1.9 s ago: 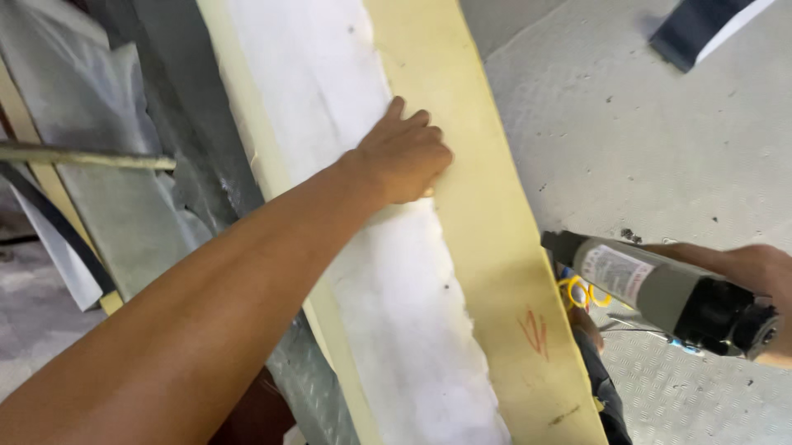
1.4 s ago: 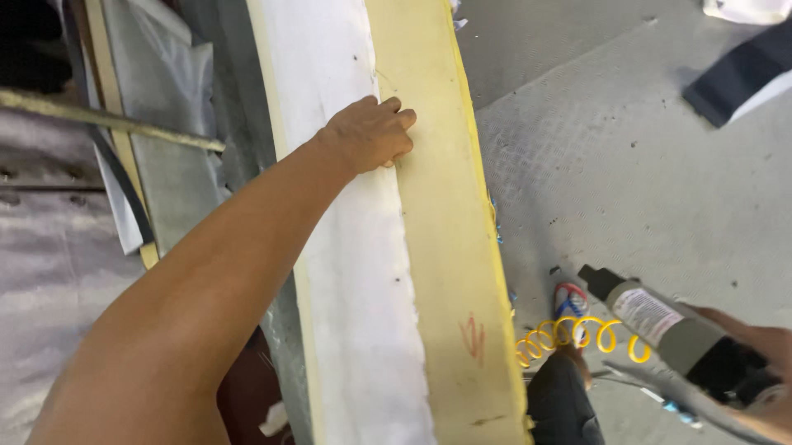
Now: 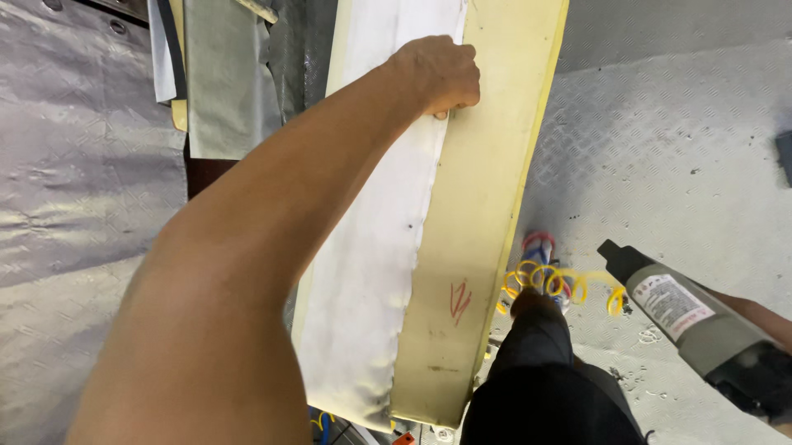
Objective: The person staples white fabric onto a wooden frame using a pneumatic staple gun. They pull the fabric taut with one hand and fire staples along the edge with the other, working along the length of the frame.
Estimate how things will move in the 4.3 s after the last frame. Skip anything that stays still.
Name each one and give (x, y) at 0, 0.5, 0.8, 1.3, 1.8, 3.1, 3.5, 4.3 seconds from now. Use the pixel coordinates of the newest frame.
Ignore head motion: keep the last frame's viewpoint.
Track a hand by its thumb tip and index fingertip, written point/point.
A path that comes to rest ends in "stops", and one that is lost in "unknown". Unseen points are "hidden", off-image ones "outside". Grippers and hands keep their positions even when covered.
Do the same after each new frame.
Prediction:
grey pneumatic staple gun: (699, 331) (597, 261) (544, 205) (564, 198) (556, 194) (599, 224) (581, 200) (576, 175)
white and cream upholstery fabric: (377, 198) (386, 171) (396, 169) (415, 147) (421, 146) (413, 140) (397, 138) (393, 133)
left hand: (438, 113)/(443, 109) (455, 138)/(457, 133) (471, 144)/(472, 140) (495, 146)/(493, 143) (495, 148)/(499, 141) (485, 113)/(489, 112) (470, 102)/(474, 105) (467, 108)/(477, 103)
right hand: (659, 368)/(669, 313) (602, 293)/(595, 226) (538, 250)/(540, 173) (579, 220)/(552, 170) (569, 211)/(549, 163) (616, 261)/(603, 196) (596, 235)/(581, 163) (579, 203)/(569, 137)

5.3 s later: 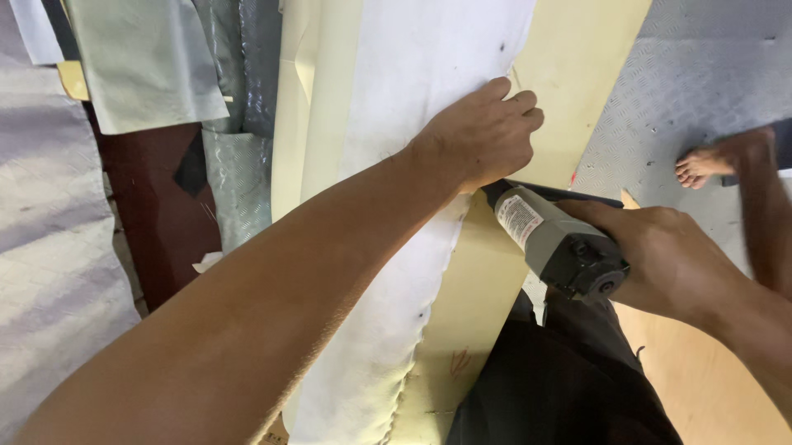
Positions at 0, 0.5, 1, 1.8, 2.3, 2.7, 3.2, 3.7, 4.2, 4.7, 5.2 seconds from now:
grey pneumatic staple gun: (554, 242) (563, 241) (566, 236) (605, 235) (585, 204) (572, 213) (590, 195) (599, 193) (618, 172) (601, 156) (598, 160)
white and cream upholstery fabric: (396, 173) (413, 162) (414, 161) (396, 153) (401, 148) (412, 160) (433, 170) (436, 172) (429, 155) (431, 153) (427, 145)
left hand: (482, 158)/(480, 158) (501, 164)/(495, 162) (509, 156)/(501, 159) (480, 135)/(503, 44) (474, 156)/(467, 16) (477, 150)/(480, 11) (491, 142)/(498, 5) (489, 142)/(502, 5) (501, 127)/(489, 3) (495, 122)/(493, 9) (498, 126)/(487, 11)
right hand: (579, 274)/(561, 203) (590, 271)/(569, 204) (581, 261)/(566, 199) (618, 274)/(613, 207) (598, 247)/(595, 178) (590, 251)/(577, 172) (605, 238)/(588, 154) (621, 223)/(602, 158) (626, 211)/(615, 143) (618, 199)/(601, 133) (622, 194)/(608, 131)

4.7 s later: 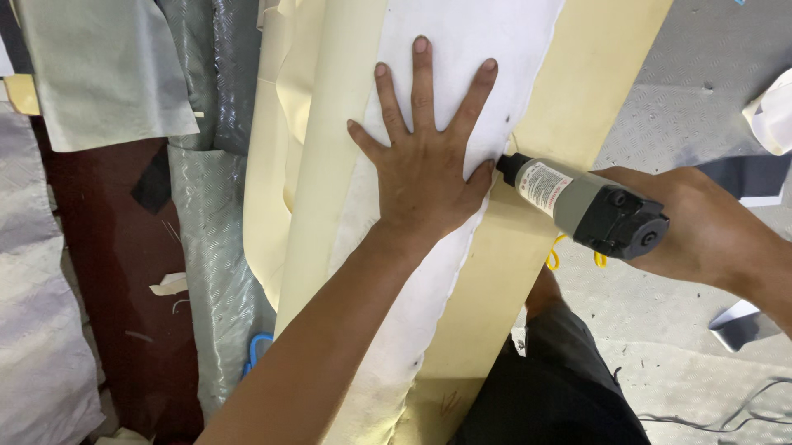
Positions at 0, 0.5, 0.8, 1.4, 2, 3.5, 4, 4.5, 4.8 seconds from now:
grey pneumatic staple gun: (584, 205) (581, 208) (637, 174) (617, 150) (602, 140) outside (706, 231) outside outside
white and cream upholstery fabric: (415, 185) (410, 177) (412, 159) (417, 165) (419, 169) (360, 91) stops
left hand: (486, 169)/(491, 69) (489, 173)/(484, 69) (503, 123)/(485, 2) (502, 120)/(489, 3) (506, 116)/outside (475, 368)/(434, 365) (663, 409)/(616, 368) outside/(512, 408) outside
right hand: (600, 247)/(583, 183) (604, 243)/(590, 182) (644, 222)/(641, 172) (643, 189)/(639, 150) (635, 180)/(628, 146) (766, 244)/(763, 227) (703, 288)/(683, 265) outside outside

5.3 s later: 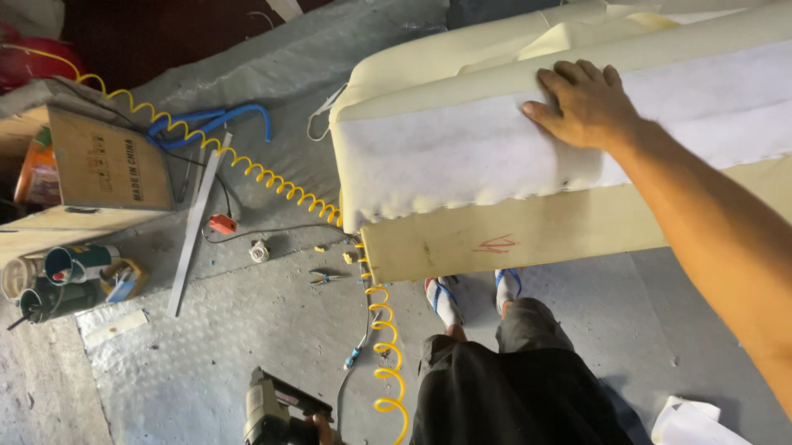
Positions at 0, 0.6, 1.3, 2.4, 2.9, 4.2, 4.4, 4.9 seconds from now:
grey pneumatic staple gun: (278, 412) (314, 401) (352, 380) (348, 373) (354, 366) (359, 354) (358, 348) (365, 350)
white and cream upholstery fabric: (544, 136) (542, 136) (561, 171) (559, 167) (570, 157) (591, 165) (612, 153) (636, 155)
left hand: (334, 404)/(325, 405) (351, 391)/(338, 390) (373, 383)/(359, 383) (368, 390)/(354, 395) (373, 380)/(358, 382) (381, 363)/(362, 363) (385, 362)/(366, 361) unknown
right hand: (524, 114)/(539, 68) (565, 110)/(584, 73) (570, 293)/(565, 254) (538, 272)/(525, 242) (522, 280)/(515, 242) (499, 279)/(493, 239) (491, 282)/(488, 238) (596, 196)/(648, 152)

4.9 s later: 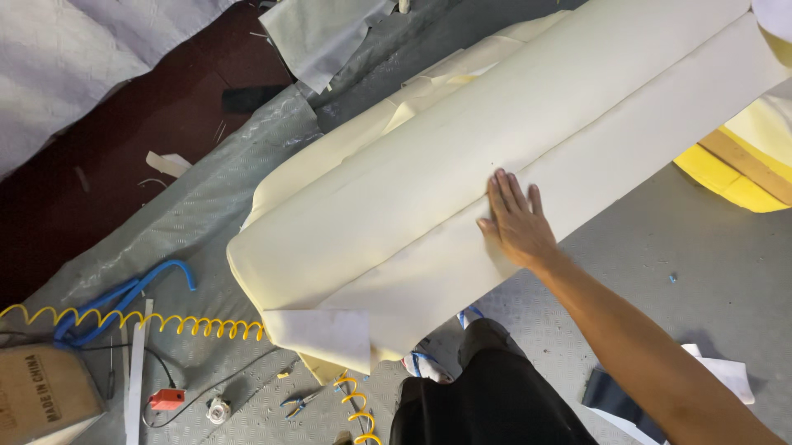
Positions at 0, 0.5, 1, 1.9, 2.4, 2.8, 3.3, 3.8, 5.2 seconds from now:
white and cream upholstery fabric: (501, 173) (481, 191) (453, 199) (411, 221) (406, 221) (412, 218) (418, 218) (417, 209) (394, 203)
right hand: (472, 218)/(488, 172) (483, 221)/(506, 177) (462, 251)/(476, 206) (345, 372)/(310, 354) (350, 429)/(322, 408) (347, 362)/(338, 305) (347, 377)/(326, 315) (371, 359)/(333, 330) (343, 335)/(318, 308)

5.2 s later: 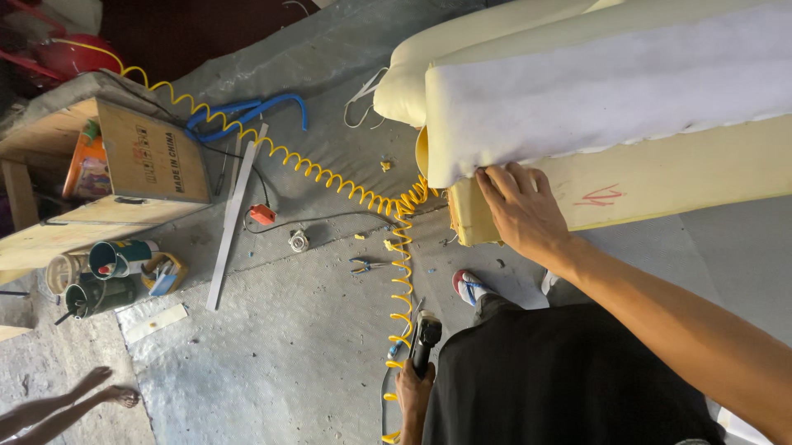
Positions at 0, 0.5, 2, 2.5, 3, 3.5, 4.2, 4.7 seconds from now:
grey pneumatic staple gun: (424, 340) (418, 335) (507, 303) (673, 256) (708, 230) (536, 257) (508, 248) (506, 232)
white and cream upholstery fabric: (600, 93) (597, 96) (594, 89) (594, 89) (594, 89) (583, 125) (553, 149) (552, 144)
left hand: (433, 362)/(420, 368) (427, 356)/(411, 357) (503, 348)/(482, 319) (647, 330)/(634, 280) (438, 208)/(432, 209) (458, 188)/(445, 181) (463, 181)/(456, 174) (468, 182)/(456, 175)
right hand: (494, 208)/(483, 171) (487, 211)/(475, 178) (519, 366)/(516, 326) (624, 298)/(630, 252) (672, 266)/(675, 266) (517, 282)/(527, 272) (491, 276)/(491, 273) (488, 255)/(493, 243)

